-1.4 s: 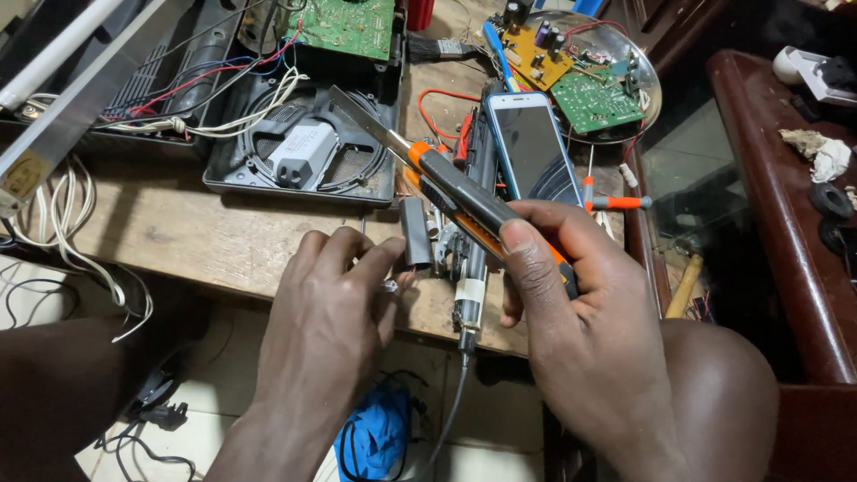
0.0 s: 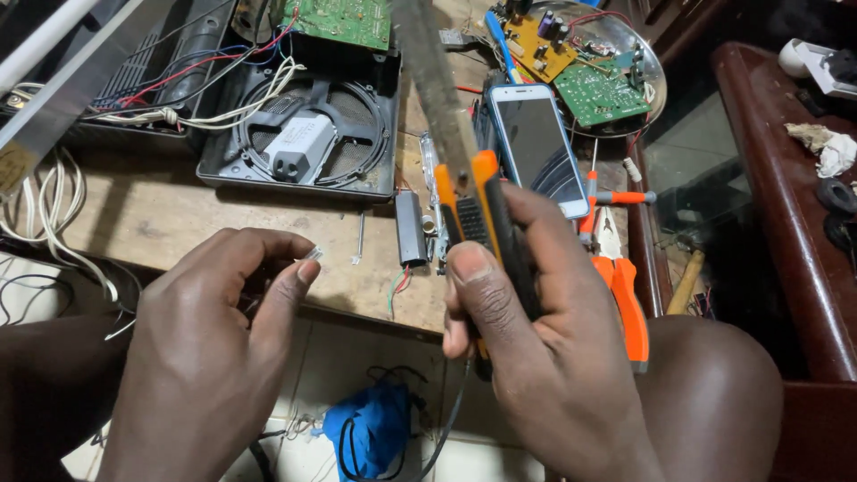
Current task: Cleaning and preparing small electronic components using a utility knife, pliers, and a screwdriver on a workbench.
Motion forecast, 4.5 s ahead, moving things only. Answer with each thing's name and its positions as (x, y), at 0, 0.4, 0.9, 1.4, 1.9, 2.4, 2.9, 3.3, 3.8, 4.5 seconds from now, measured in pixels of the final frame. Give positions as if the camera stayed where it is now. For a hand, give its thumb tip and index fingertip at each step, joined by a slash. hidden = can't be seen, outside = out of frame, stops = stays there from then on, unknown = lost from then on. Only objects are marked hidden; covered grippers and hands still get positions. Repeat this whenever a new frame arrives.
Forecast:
orange and black utility knife: (470, 194) (434, 228) (367, 311) (348, 325) (345, 328) (338, 323) (334, 321) (330, 316) (323, 310) (330, 321)
small silver electronic component: (313, 256) (312, 266) (308, 276) (303, 285) stops
left hand: (308, 268)/(308, 260) (303, 277)/(308, 278) (293, 284)/(292, 289) (291, 287)/(287, 306) (293, 284)/(287, 305) (289, 287)/(295, 297) (289, 287)/(296, 291) (294, 283)/(297, 292) (290, 285)/(296, 289) (289, 295)/(298, 301)
right hand: (463, 253)/(463, 204) (436, 262)/(428, 299) (359, 343)/(388, 332) (339, 356)/(370, 337) (337, 359)/(366, 338) (334, 346)/(360, 348) (334, 346)/(357, 345) (334, 344)/(356, 346) (331, 340)/(346, 348) (327, 348)/(350, 344)

